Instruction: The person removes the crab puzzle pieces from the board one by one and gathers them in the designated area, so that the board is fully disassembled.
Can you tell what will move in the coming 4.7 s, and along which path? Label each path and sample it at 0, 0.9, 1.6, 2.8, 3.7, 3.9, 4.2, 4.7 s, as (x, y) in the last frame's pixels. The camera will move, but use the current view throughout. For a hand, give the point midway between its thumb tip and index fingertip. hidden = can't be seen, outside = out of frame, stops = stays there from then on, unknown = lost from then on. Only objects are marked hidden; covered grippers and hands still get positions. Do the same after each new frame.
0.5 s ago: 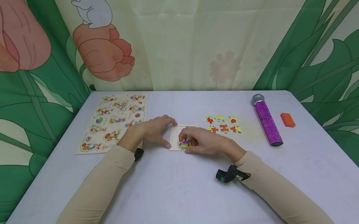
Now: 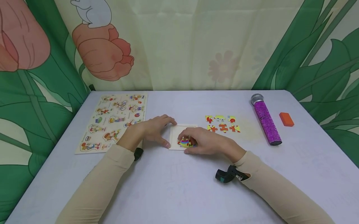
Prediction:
rainbow-striped crab puzzle piece: (185, 143) (188, 139) (200, 136) (224, 136) (229, 139) (228, 140) stops
right hand: (183, 147) (188, 142) (200, 139) (225, 139) (230, 141) (230, 141) (230, 141) (226, 138)

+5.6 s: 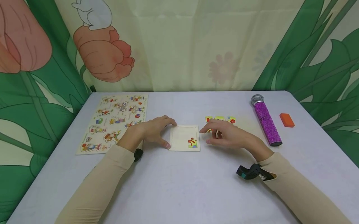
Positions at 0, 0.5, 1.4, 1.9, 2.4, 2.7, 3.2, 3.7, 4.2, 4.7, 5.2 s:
yellow and red corner puzzle piece: (192, 143) (192, 143) (192, 145) (192, 144) (200, 140) (205, 139) (216, 134) (227, 132) (236, 132) (243, 137) (242, 140)
right hand: (207, 139) (197, 141) (191, 151) (192, 150) (199, 145) (204, 142) (214, 139) (224, 135) (235, 136) (242, 139) (242, 142)

